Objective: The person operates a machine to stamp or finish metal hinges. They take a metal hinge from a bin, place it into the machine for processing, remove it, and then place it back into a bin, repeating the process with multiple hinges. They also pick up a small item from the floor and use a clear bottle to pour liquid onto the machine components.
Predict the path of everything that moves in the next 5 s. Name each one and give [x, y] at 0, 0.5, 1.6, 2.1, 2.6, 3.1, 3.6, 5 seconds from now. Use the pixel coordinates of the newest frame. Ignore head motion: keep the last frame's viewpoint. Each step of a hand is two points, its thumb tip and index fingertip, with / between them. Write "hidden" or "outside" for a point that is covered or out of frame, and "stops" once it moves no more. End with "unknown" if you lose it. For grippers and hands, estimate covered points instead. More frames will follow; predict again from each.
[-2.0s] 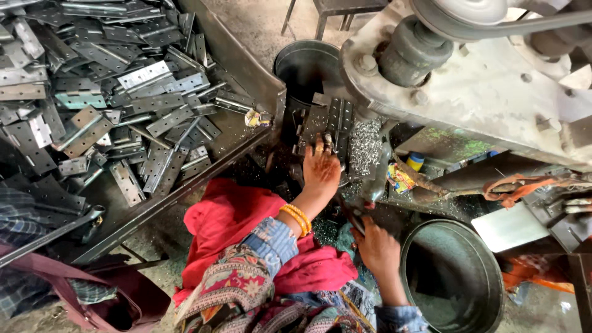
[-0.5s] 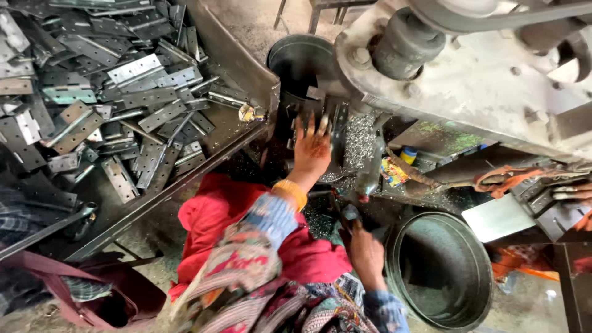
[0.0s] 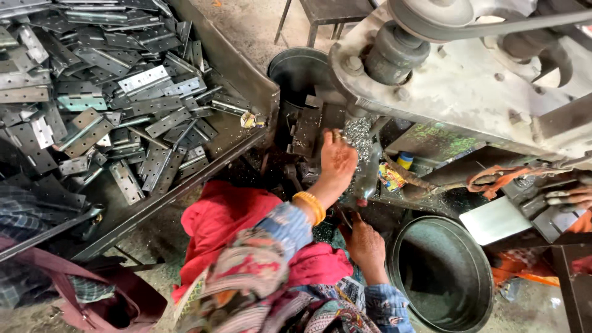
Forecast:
metal crank lever: [344, 217] [333, 212] [334, 216] [335, 215] [333, 216] [334, 210] [335, 209] [343, 212]
folded steel hinge: [229, 107] [229, 107] [229, 107] [229, 107] [229, 107] [229, 107] [229, 107] [334, 130]
left hand: [339, 156]/[341, 149] [320, 155]/[320, 146] [307, 136]/[306, 122] [323, 144]/[323, 129] [307, 132]/[302, 117] [310, 131]/[307, 116] [315, 134]/[318, 122] [332, 177]/[326, 153]
right hand: [341, 226]/[352, 214] [336, 235]/[346, 227] [337, 237]/[345, 238] [336, 234]/[345, 236] [335, 234]/[344, 235] [335, 234]/[344, 234] [338, 233]/[345, 229] [343, 227]/[356, 213]

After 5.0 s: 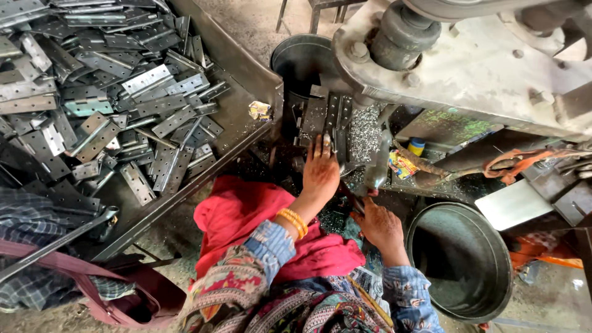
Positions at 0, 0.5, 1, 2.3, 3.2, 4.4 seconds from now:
metal crank lever: [352, 201] [351, 208] [341, 208] [349, 205] [337, 205] [337, 192]
left hand: [339, 166]/[332, 142] [330, 143]/[328, 139] [329, 135]/[328, 121] [332, 158]/[331, 138] [329, 143]/[325, 124] [182, 118]/[176, 108]
right hand: [352, 216]/[366, 201] [354, 228]/[362, 223] [343, 227]/[352, 226] [347, 221]/[361, 206] [340, 229]/[347, 224] [347, 224]/[357, 223]

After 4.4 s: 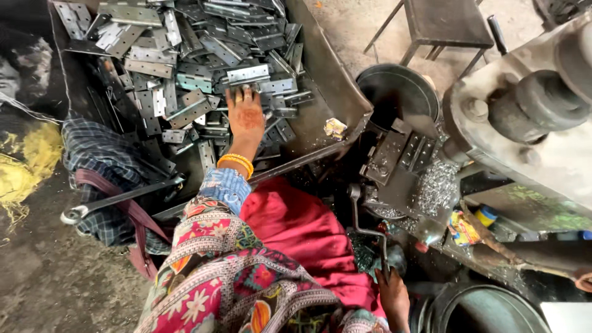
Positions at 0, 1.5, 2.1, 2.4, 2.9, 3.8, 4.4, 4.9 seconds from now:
metal crank lever: [377, 235] [375, 256] [382, 257] [375, 251] [383, 255] [389, 260] [373, 251] [385, 256]
grey steel hinge: [254, 102] [421, 162] [422, 157] [417, 163] [413, 171] hidden hidden hidden
left hand: [262, 113]/[260, 102] [392, 196]/[395, 179] [394, 189]/[400, 173] [393, 181]/[401, 166] [389, 190]/[391, 176] [394, 201]/[402, 177] [392, 203]/[394, 179] [380, 179]/[380, 170]
right hand: [377, 271]/[386, 274] [373, 280]/[376, 283] [376, 277]/[386, 283] [371, 274]/[380, 280] [379, 272]/[389, 276] [383, 275]/[394, 278] [372, 274]/[377, 278] [381, 270]/[390, 277]

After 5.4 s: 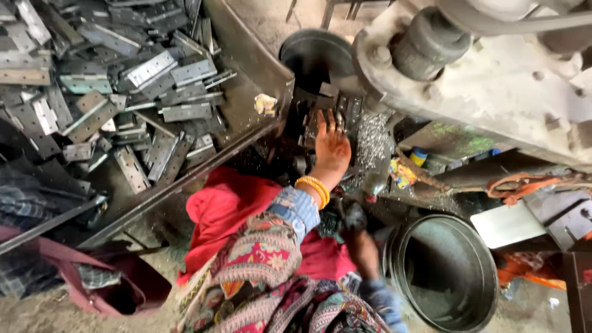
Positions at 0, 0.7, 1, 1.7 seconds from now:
metal crank lever: [340, 211] [342, 202] [345, 205] [360, 220]
bluish steel hinge: [194, 71] [207, 55] [216, 74] [361, 126]
grey steel hinge: [185, 93] [216, 74] [249, 81] [248, 109]
left hand: [325, 118]/[323, 103] [223, 77]/[222, 67] [245, 99]/[239, 82] [345, 163]/[342, 164]
right hand: [347, 232]/[346, 224] [346, 232]/[352, 235] [346, 233]/[352, 237] [354, 236]/[371, 227]

